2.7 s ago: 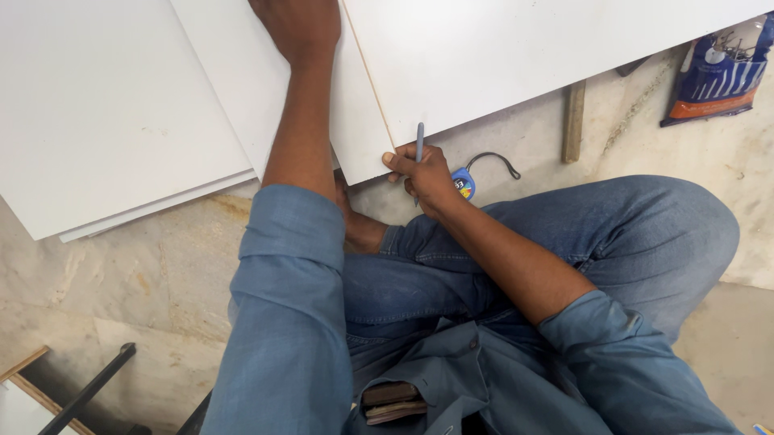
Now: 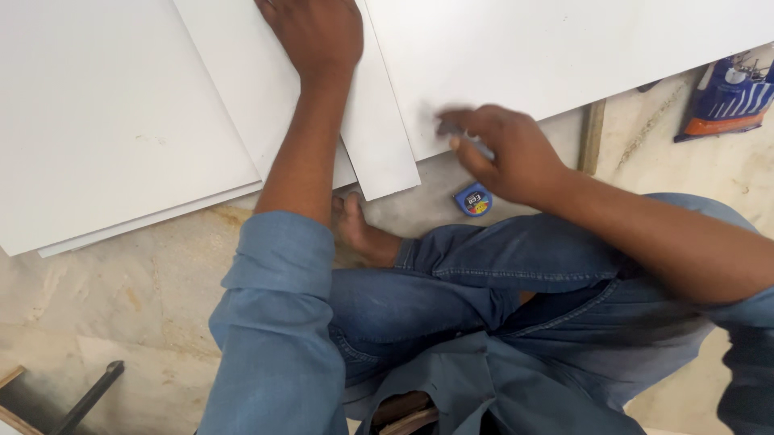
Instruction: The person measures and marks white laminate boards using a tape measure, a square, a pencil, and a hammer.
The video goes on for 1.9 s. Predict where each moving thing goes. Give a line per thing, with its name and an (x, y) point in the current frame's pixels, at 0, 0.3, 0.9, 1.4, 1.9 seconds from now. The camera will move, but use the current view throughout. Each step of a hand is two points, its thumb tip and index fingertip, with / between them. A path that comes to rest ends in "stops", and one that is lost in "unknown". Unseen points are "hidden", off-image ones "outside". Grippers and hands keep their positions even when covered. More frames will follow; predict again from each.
grey-blue pen: (472, 143) (475, 114) (449, 99) (450, 93) (445, 93)
right hand: (457, 148)/(444, 125) (454, 145)/(437, 116) (442, 182)/(429, 104) (430, 192)/(432, 97) (432, 188)/(429, 102)

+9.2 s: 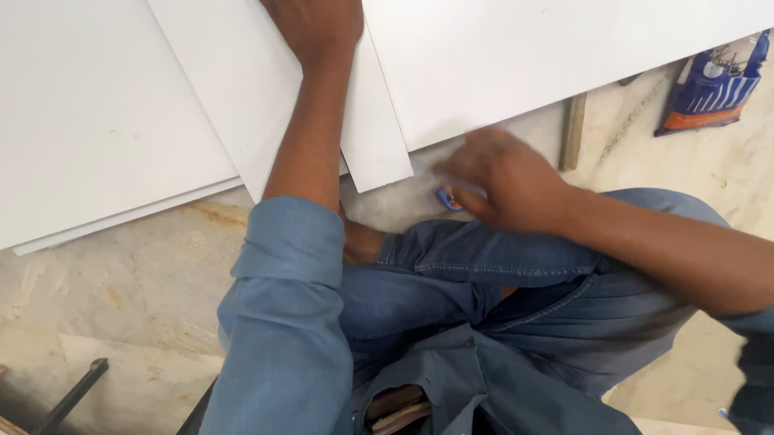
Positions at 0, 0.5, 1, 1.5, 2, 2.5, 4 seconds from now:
narrow white laminate strip: hidden hidden (333, 77) (166, 83) (147, 218) (146, 240) (146, 240)
grey-blue pen: hidden (440, 200) (476, 146) (474, 159) (474, 175) (467, 151) (524, 131)
right hand: (453, 190)/(434, 166) (447, 197)/(430, 175) (465, 147)/(478, 153) (486, 165)/(473, 154) (492, 170)/(486, 167) (496, 151)/(491, 140) (748, 44)/(749, 37)

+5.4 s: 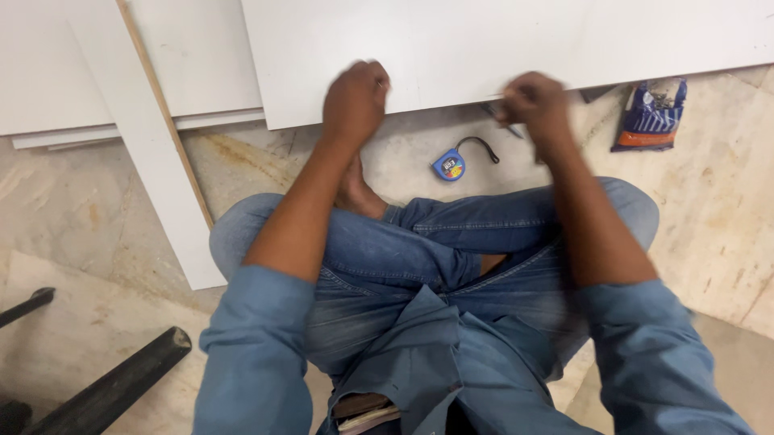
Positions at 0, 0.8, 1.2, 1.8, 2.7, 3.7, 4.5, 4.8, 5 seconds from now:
wooden-handled hammer: (545, 135) (545, 135) (545, 135) (553, 127) (522, 205) (491, 94) (475, 68) (481, 73) (485, 78)
left hand: (386, 87)/(383, 85) (332, 53)/(331, 18) (337, 45)/(335, 35) (338, 64)/(336, 54) (330, 56)/(327, 52) (357, 39)/(355, 35) (405, 45)/(409, 40) (410, 55)/(411, 53) (411, 56)/(409, 54)
right hand: (511, 90)/(511, 93) (358, 35)/(358, 35) (434, 94)/(438, 91) (537, 142)/(565, 130) (524, 221)/(516, 223) (482, 153)/(488, 142) (465, 108)/(471, 93) (469, 107)/(474, 92) (473, 113)/(483, 94)

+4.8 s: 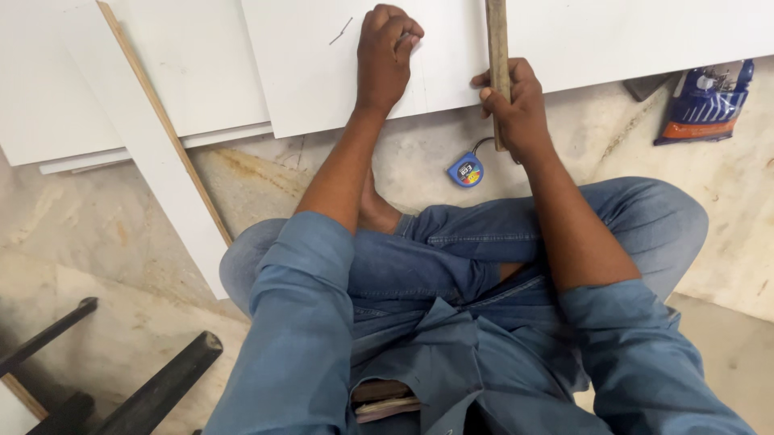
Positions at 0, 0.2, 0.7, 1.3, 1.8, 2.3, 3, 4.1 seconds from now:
wooden-handled hammer: (498, 54) (501, 63) (496, 86) (468, 90) (458, 91) (459, 91) (465, 89) (461, 79)
right hand: (483, 94)/(490, 76) (488, 104)/(500, 80) (500, 171)/(519, 120) (497, 166)/(507, 116) (488, 167)/(491, 121) (492, 165)/(492, 118) (489, 167)/(494, 122) (488, 159)/(494, 112)

